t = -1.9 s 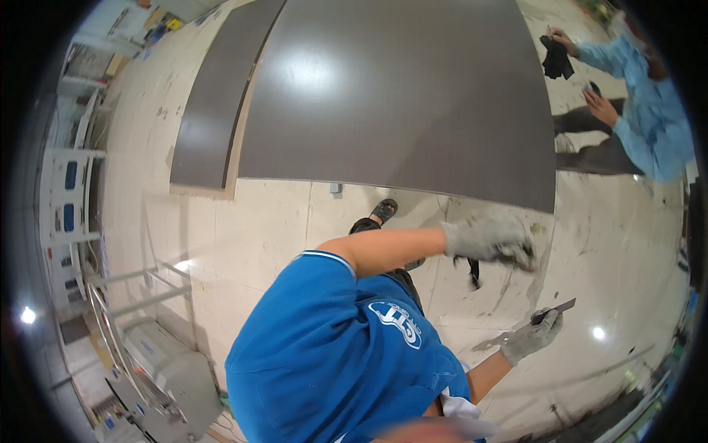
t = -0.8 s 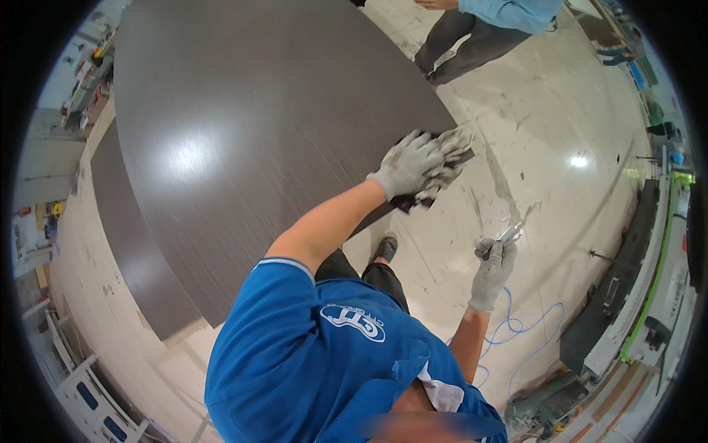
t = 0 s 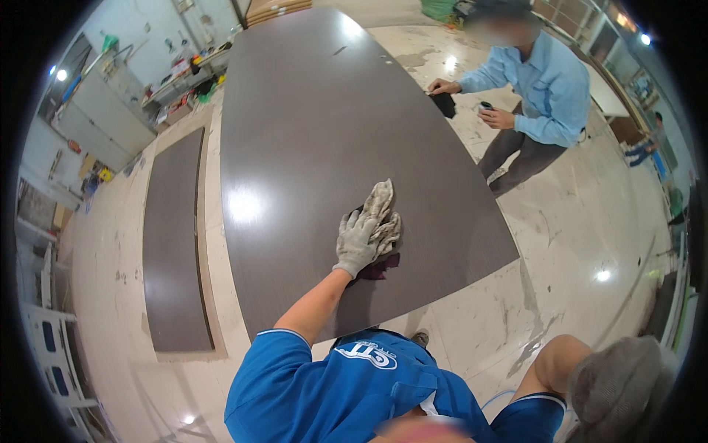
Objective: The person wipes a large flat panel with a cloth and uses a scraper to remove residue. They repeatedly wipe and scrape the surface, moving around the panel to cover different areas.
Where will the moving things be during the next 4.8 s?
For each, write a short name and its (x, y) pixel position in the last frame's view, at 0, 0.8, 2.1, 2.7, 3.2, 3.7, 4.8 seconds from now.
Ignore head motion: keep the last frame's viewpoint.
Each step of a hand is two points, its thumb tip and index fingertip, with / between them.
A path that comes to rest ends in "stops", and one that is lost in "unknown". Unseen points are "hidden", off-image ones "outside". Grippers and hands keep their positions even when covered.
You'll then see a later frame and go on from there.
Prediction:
stained beige and dark purple rag bundle: (379, 227) (382, 226) (381, 226) (381, 226) (382, 231) (437, 299) (471, 237)
small flat metal scraper blade: hidden hidden hidden hidden hidden (564, 360) (523, 332)
left hand: (379, 237)/(376, 219) (388, 235)/(382, 216) (380, 239)/(379, 221) (384, 237)/(383, 217) (379, 238)/(379, 220) (420, 310)/(429, 296) (449, 241)/(459, 230)

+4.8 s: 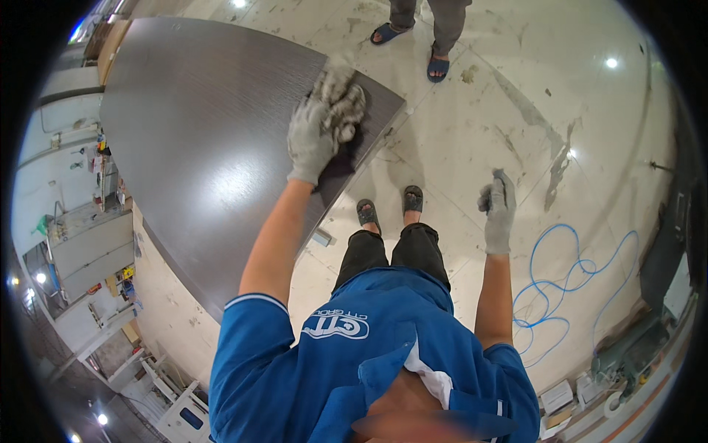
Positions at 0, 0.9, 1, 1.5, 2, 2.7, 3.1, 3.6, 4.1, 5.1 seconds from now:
stained beige and dark purple rag bundle: (341, 102) (268, 168) stops
small flat metal scraper blade: (497, 177) (475, 167) (473, 163) (478, 166) hidden hidden hidden hidden hidden (441, 128)
left hand: (324, 123)/(323, 105) (401, 114)/(406, 97) (401, 106)/(403, 98) (400, 94)/(396, 88) (344, 119)/(332, 98) (347, 115)/(334, 95) (358, 115)/(348, 93) (392, 123)/(387, 99) (379, 121)/(375, 100) (409, 104)/(399, 86)
right hand: (498, 179)/(491, 171) (472, 171)/(467, 165) (471, 169)/(465, 163) (477, 172)/(471, 164) (423, 96)/(405, 83) (415, 103)/(395, 103) (429, 110)/(411, 105) (415, 90)/(394, 81) (423, 104)/(398, 97) (441, 133)/(436, 130)

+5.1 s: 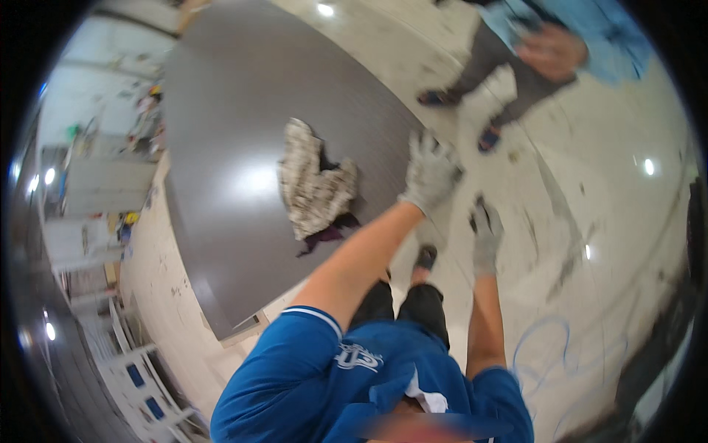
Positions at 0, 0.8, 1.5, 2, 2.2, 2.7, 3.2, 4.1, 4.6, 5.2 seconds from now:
stained beige and dark purple rag bundle: (314, 186) (314, 186) (313, 172) (313, 171) (313, 172) (317, 173) (280, 248) (235, 253) (235, 253) (244, 242)
small flat metal scraper blade: (480, 204) (486, 212) (388, 98) (478, 192) (450, 134) (491, 192) (427, 234) (345, 255) (369, 261) (332, 262)
left hand: (460, 173)/(456, 153) (442, 176)/(442, 154) (338, 192)/(321, 173) (339, 191)/(321, 171) (337, 189)/(320, 169) (346, 184)/(327, 166) (297, 275)/(286, 255) (269, 309)/(259, 286) (301, 311)/(298, 290) (247, 247)/(237, 229)
right hand: (478, 209)/(474, 203) (488, 219)/(488, 215) (395, 95)/(391, 93) (480, 196)/(476, 189) (451, 137)/(448, 131) (489, 195)/(488, 188) (423, 241)/(427, 237) (349, 277)/(340, 256) (368, 275)/(371, 255) (326, 287)/(323, 271)

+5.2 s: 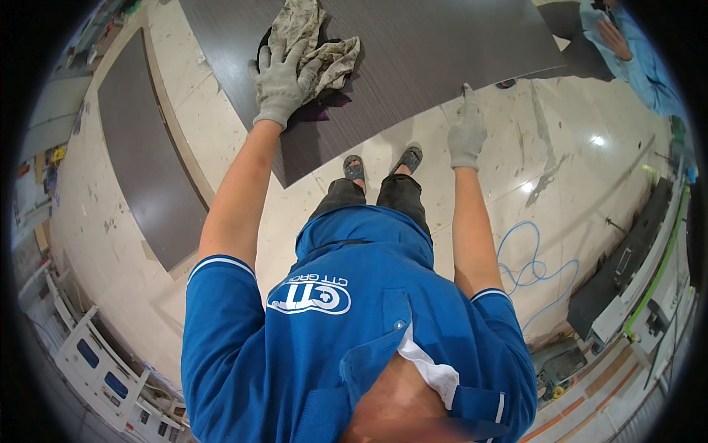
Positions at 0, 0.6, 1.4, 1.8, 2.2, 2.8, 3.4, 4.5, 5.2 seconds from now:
stained beige and dark purple rag bundle: (312, 55) (310, 52) (310, 55) (320, 56) (324, 56) (309, 65) (309, 65) (314, 51) (553, 66)
small flat metal scraper blade: (466, 89) (459, 88) (451, 87) hidden hidden hidden (422, 171) (490, 147) (499, 186)
left hand: (317, 62)/(302, 40) (314, 63)/(301, 40) (314, 64)/(297, 41) (324, 60)/(308, 37) (328, 57)/(312, 34) (316, 166)/(327, 140) (371, 135)/(389, 118) (310, 88)/(290, 46) (539, 71)/(549, 67)
right hand: (443, 118)/(444, 99) (390, 154)/(386, 140) (450, 106)/(448, 86) (304, 214)/(290, 201) (317, 203)/(313, 194) (368, 189)/(361, 169) (422, 183)/(426, 167) (490, 155)/(491, 143) (498, 190)/(502, 180)

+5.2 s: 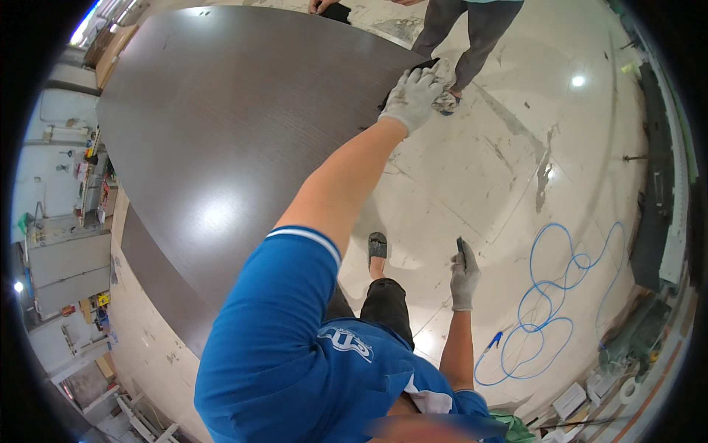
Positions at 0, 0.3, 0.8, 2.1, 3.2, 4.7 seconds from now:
stained beige and dark purple rag bundle: (431, 89) (403, 136) (226, 368) (239, 367) (253, 334) (136, 260)
small flat metal scraper blade: (460, 248) (465, 257) (375, 268) hidden (297, 291) (190, 284)
left hand: (430, 101)/(437, 86) (404, 144)/(414, 133) (233, 359)/(239, 351) (252, 364)/(243, 359) (276, 328)/(269, 317) (150, 255)/(147, 241)
right hand: (461, 253)/(462, 239) (462, 262)/(464, 247) (374, 279)/(375, 262) (281, 335)/(278, 341) (299, 297)/(303, 292) (192, 289)/(197, 282)

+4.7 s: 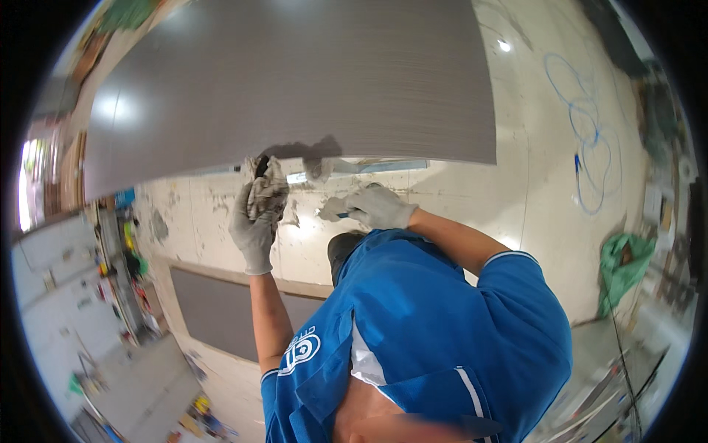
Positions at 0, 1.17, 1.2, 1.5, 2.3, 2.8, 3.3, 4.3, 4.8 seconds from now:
stained beige and dark purple rag bundle: (267, 190) (406, 154) (393, 152) (165, 164) (193, 140) (134, 168) (136, 164) (127, 165) (124, 166)
small flat metal scraper blade: (345, 214) (490, 227) (492, 220) (435, 159) (244, 116) (197, 131) hidden hidden (180, 169)
left hand: (272, 201)/(258, 186) (400, 169)/(405, 165) (377, 167)/(382, 163) (172, 177)/(179, 177) (201, 151)/(195, 146) (140, 171)/(137, 173) (139, 172)/(134, 171) (127, 174)/(123, 167) (124, 173)/(120, 167)
right hand: (353, 213)/(351, 206) (488, 230)/(487, 231) (490, 220)/(490, 221) (431, 161)/(435, 162) (241, 118)/(246, 117) (197, 134)/(201, 130) (170, 167)/(171, 166) (168, 178)/(168, 176) (179, 178)/(178, 178)

